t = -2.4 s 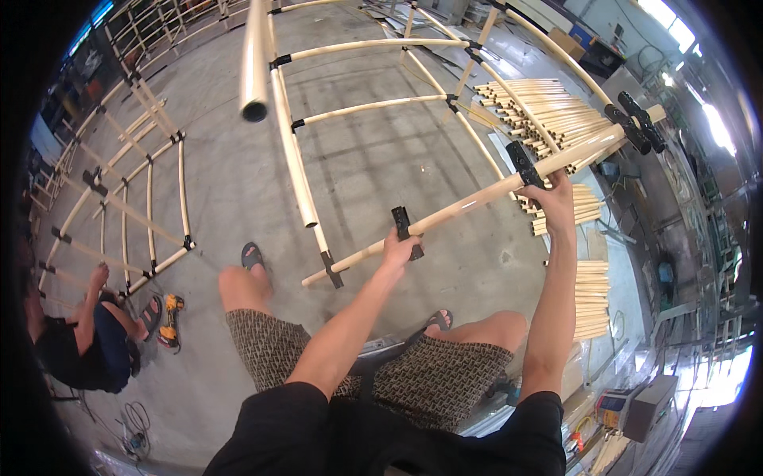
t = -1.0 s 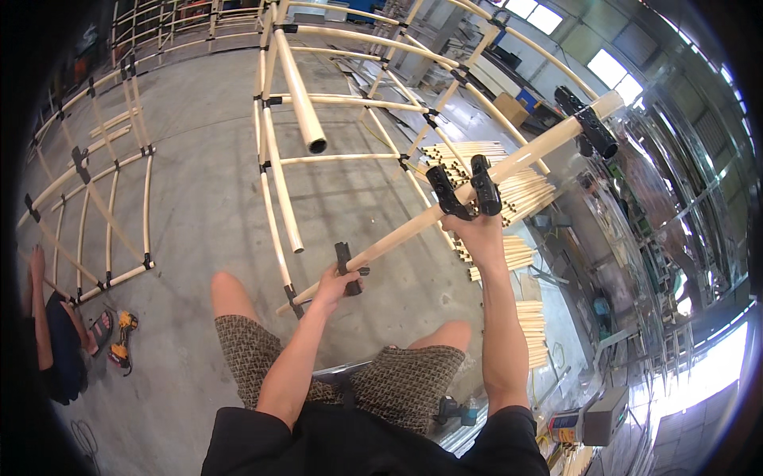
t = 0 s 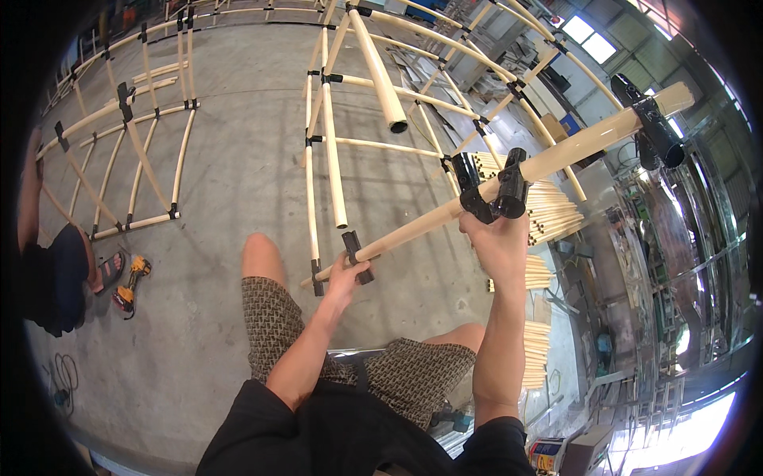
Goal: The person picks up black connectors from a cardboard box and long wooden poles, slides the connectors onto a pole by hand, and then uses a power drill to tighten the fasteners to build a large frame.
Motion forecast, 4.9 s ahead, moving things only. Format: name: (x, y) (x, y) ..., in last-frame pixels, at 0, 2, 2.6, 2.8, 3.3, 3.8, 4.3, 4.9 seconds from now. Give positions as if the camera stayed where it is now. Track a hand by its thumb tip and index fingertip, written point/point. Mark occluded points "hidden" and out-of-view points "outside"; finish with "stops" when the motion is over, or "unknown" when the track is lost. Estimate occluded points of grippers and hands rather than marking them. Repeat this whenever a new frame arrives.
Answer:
long beige pole with connectors: (453, 208) (441, 203) (428, 199) (421, 197) (420, 193) (430, 192) (439, 197) (432, 198)
black three-way pipe connector: (650, 124) (634, 108) (628, 92) (620, 77) (613, 73) (615, 83) (626, 91) (620, 91)
black pipe connector: (513, 183) (493, 172) (481, 164) (471, 160) (465, 157) (474, 156) (486, 159) (479, 158)
black pipe connector: (471, 190) (456, 181) (444, 174) (438, 169) (431, 166) (436, 167) (442, 166) (431, 164)
right hand: (465, 213)/(479, 195) (451, 202)/(468, 184) (443, 196)/(465, 170) (436, 190)/(455, 167) (432, 189)/(453, 163) (431, 188)/(454, 168) (437, 177)/(457, 170) (428, 179)/(447, 170)

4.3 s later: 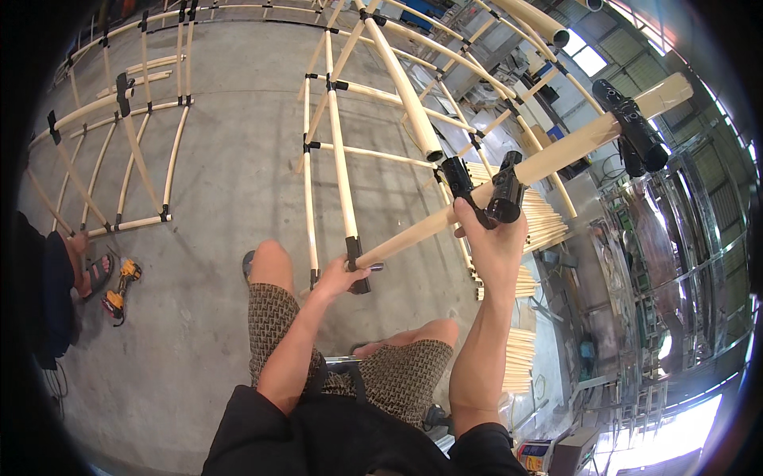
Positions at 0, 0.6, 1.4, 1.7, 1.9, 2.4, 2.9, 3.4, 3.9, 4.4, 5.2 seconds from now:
long beige pole with connectors: (451, 215) (444, 216) (457, 204) (467, 190) (464, 189) (466, 184) (463, 185) (482, 178) (485, 169) (485, 164) (482, 128)
black three-way pipe connector: (632, 129) (627, 129) (612, 124) (604, 119) (601, 122) (597, 122) (551, 146) (509, 171) (505, 169) (502, 169) (477, 151)
black pipe connector: (507, 188) (501, 187) (500, 183) (493, 179) (490, 180) (486, 180) (487, 180) (474, 190) (472, 188) (471, 185) (442, 168)
black pipe connector: (465, 192) (456, 190) (455, 187) (453, 185) (451, 185) (445, 183) (441, 191) (439, 197) (435, 185) (434, 180) (424, 160)
left hand: (369, 271)/(360, 260) (367, 272)/(359, 263) (375, 187)/(369, 187) (445, 141)/(449, 167) (447, 146)/(452, 170) (450, 151)/(448, 171) (452, 163)/(447, 169) (442, 147)/(440, 163) (424, 121)/(429, 142) (426, 122)/(435, 144) (418, 120)/(423, 138)
right hand: (461, 202)/(478, 195) (453, 204)/(470, 196) (451, 203)/(469, 195) (449, 201)/(468, 189) (448, 201)/(466, 188) (448, 198)/(470, 183) (445, 202)/(455, 194) (453, 178)/(452, 190) (455, 172)/(448, 187) (454, 169)/(451, 165) (436, 175)/(451, 168)

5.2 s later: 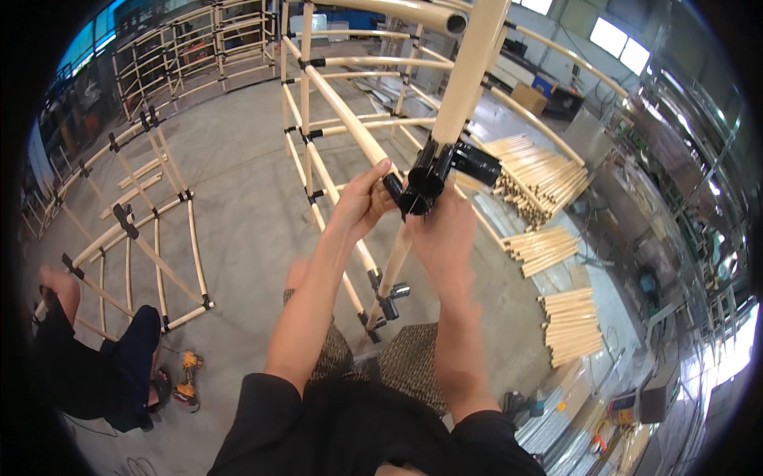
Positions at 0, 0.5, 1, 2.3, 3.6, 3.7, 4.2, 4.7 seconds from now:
long beige pole with connectors: (439, 143) (428, 204) (432, 209) (473, 174) (467, 156) (466, 155) (464, 147) (470, 129)
black three-way pipe connector: (444, 167) (463, 175) (470, 179) (475, 191) (459, 182) (459, 182) (456, 178) (468, 160)
black pipe connector: (417, 196) (439, 204) (444, 207) (451, 213) (440, 233) (436, 231) (431, 232) (433, 222)
left hand: (381, 159)/(393, 172) (387, 146)/(399, 159) (391, 143)/(403, 158) (389, 148)/(399, 166) (415, 193)/(463, 174) (413, 196)/(459, 170) (418, 188)/(461, 162) (430, 162)/(471, 140)
right hand: (414, 205)/(426, 193) (411, 191)/(428, 184) (418, 196)/(436, 185) (420, 203)/(433, 199) (411, 216)/(432, 206) (411, 215)/(431, 203) (417, 210)/(439, 199) (414, 217)/(440, 184)

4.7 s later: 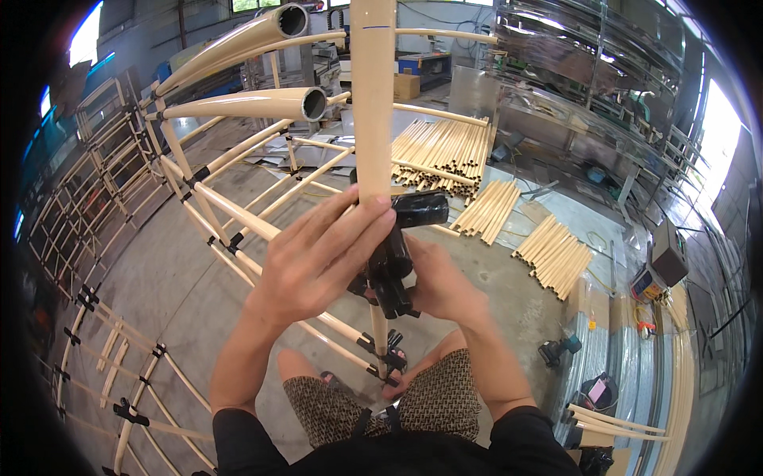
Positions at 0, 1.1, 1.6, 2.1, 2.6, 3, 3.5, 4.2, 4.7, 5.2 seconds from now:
long beige pole with connectors: (374, 190) (376, 229) (363, 234) (363, 243) (361, 240) (364, 229) (364, 236) (348, 241) (385, 239) (383, 245)
black three-way pipe connector: (391, 232) outside outside outside outside outside outside outside outside outside
black pipe connector: (390, 292) (388, 267) (382, 270) (388, 269) (387, 266) (388, 264) (385, 265) (386, 208) (421, 177) (411, 175)
left hand: (357, 252)/(383, 214) (416, 1)/outside outside outside outside outside outside outside outside (456, 16)/outside
right hand: (370, 297)/(375, 254) (392, 286)/(387, 244) (408, 286)/(383, 262) (412, 295)/(393, 267) (418, 294)/(389, 265) (419, 297)/(389, 265) (414, 299)/(382, 270) (400, 239)/(395, 198) (418, 208)/(443, 166) (406, 210)/(442, 157)

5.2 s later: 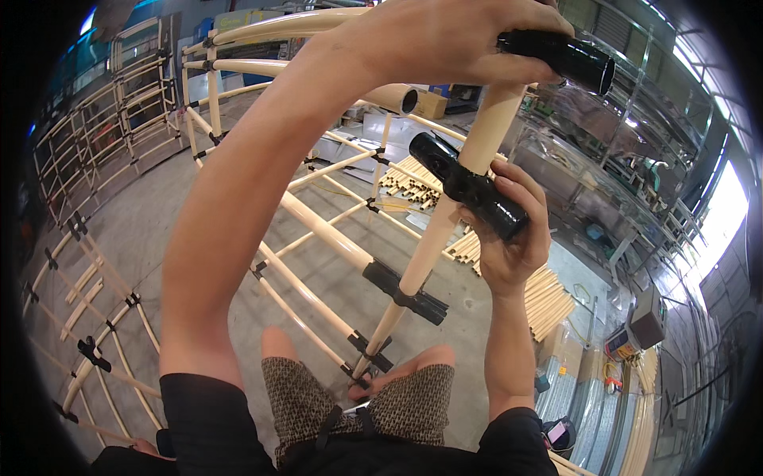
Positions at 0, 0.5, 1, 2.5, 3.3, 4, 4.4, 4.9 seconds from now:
long beige pole with connectors: (434, 238) (438, 230) (435, 222) (428, 229) (431, 227) (430, 230) (424, 232) (421, 234)
black pipe connector: (467, 186) (482, 152) (474, 149) (475, 139) (477, 136) stops
left hand: (546, 72)/(553, 41) (537, 69)/(538, 40) (536, 69)/(530, 37) (546, 72)/(520, 42) (545, 69)/(524, 38) (542, 76)/(514, 44) (536, 69)/(505, 39) (526, 74)/(498, 44)
right hand: (454, 214)/(498, 178) (474, 183)/(520, 143) (474, 187)/(526, 148) (499, 171)/(522, 128) (508, 169)/(516, 119) (509, 167)/(520, 118) (508, 166)/(520, 116) (502, 168)/(520, 117)

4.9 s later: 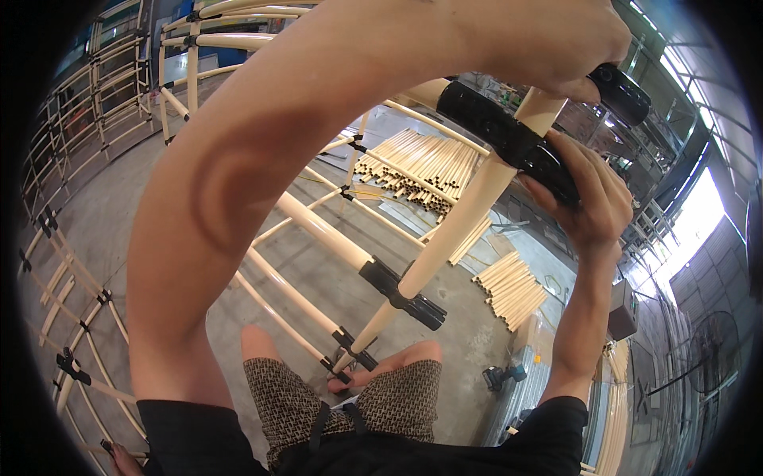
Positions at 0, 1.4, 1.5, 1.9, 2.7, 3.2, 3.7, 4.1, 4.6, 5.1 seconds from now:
long beige pole with connectors: (446, 240) (467, 214) (466, 213) (468, 205) (476, 188) (479, 184) (481, 183) (478, 185) (471, 185) (469, 193)
black three-way pipe connector: (618, 92) (611, 85) (608, 90) (585, 79) (553, 80) (547, 76) (549, 78) (549, 77) (549, 73) (543, 81)
left hand: (577, 94)/(554, 59) (583, 78)/(577, 43) (574, 81)/(586, 46) (562, 93)/(553, 36) (474, 70)/(507, 27) (464, 61)/(514, 21) (458, 60)/(500, 20) (468, 62)/(505, 17) (455, 59)/(495, 14) (431, 54)/(407, 17)
right hand: (522, 175)/(551, 129) (521, 184)/(554, 135) (521, 186)/(554, 136) (508, 182)/(550, 136) (573, 107)/(631, 104) (581, 109)/(623, 102) (581, 108)/(618, 100) (583, 105)/(623, 101) (577, 106)/(619, 97) (555, 101)/(612, 96)

